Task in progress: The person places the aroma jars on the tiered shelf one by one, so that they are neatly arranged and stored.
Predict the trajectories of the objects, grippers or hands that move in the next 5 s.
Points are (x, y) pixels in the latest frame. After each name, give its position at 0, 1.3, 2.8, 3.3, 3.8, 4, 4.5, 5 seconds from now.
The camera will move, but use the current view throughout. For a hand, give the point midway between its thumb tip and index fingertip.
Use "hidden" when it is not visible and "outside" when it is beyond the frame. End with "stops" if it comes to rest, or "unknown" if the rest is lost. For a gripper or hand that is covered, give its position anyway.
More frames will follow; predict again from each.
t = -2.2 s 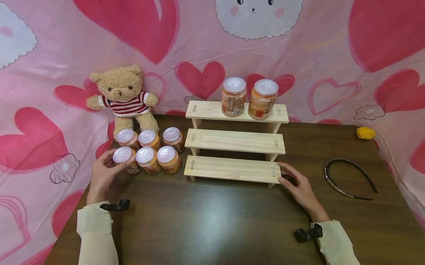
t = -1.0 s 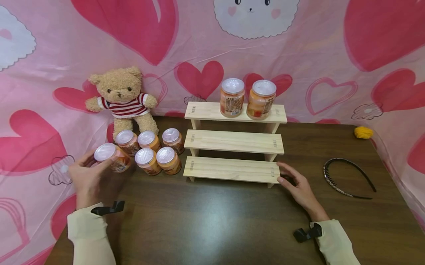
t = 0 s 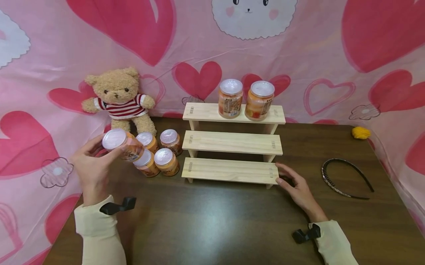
orange aroma jar with white lid: (123, 145) (169, 127) (198, 101) (203, 98) stops
left hand: (113, 140) (164, 118) (198, 91) (203, 87) (202, 88) (199, 92) (187, 106) (171, 120)

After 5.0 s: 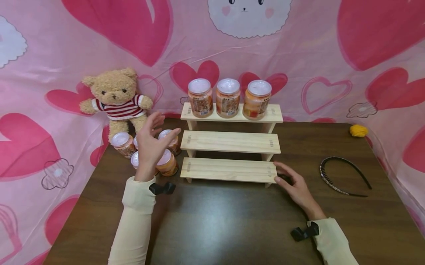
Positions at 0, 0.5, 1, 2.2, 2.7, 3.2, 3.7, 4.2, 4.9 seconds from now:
left hand: (169, 120) (155, 131) (146, 142) (140, 160) (141, 160) (139, 160) (134, 157) (129, 155) (126, 149)

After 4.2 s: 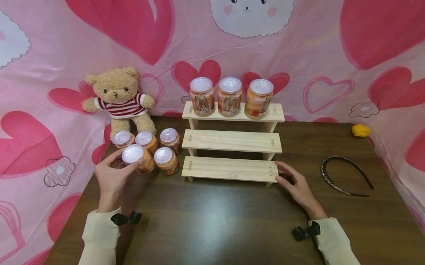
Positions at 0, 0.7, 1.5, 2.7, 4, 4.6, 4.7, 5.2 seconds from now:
orange aroma jar with white lid: (138, 158) (137, 154) (157, 145) (202, 139) (238, 137) (252, 135) (254, 134) (258, 132)
left hand: (131, 153) (128, 148) (151, 140) (200, 134) (241, 131) (256, 129) (258, 129) (262, 126)

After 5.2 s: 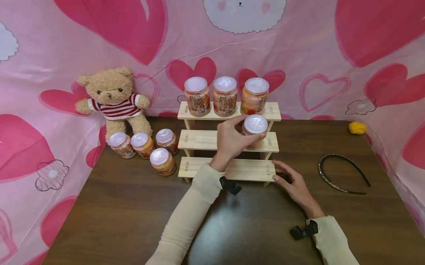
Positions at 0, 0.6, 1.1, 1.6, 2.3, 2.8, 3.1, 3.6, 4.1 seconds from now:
left hand: (259, 126) (259, 124) (254, 127) (244, 132) (219, 137) (203, 138) (193, 139) (176, 143) (162, 148)

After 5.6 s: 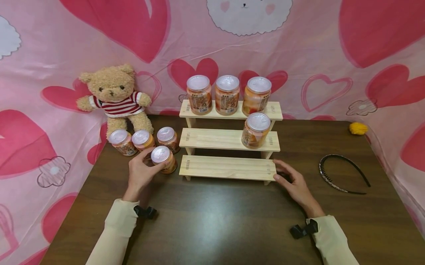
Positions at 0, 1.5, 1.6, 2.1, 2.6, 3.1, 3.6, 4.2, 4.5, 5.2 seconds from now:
orange aroma jar with white lid: (164, 160) (165, 153) (167, 153) (166, 149) (165, 146) (168, 140) (178, 137) (199, 135) (207, 133) (221, 131)
left hand: (160, 157) (160, 149) (162, 148) (162, 143) (160, 140) (165, 134) (175, 130) (200, 127) (208, 126) (224, 124)

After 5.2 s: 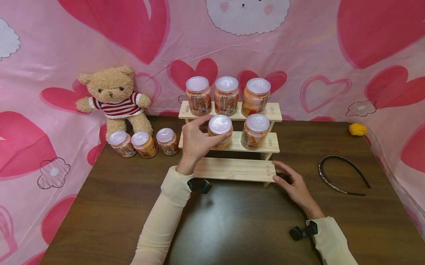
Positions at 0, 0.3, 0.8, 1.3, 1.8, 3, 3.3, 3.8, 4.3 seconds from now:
left hand: (223, 125) (228, 124) (229, 122) (225, 125) (205, 123) (121, 112) (107, 116) (106, 121) (107, 127)

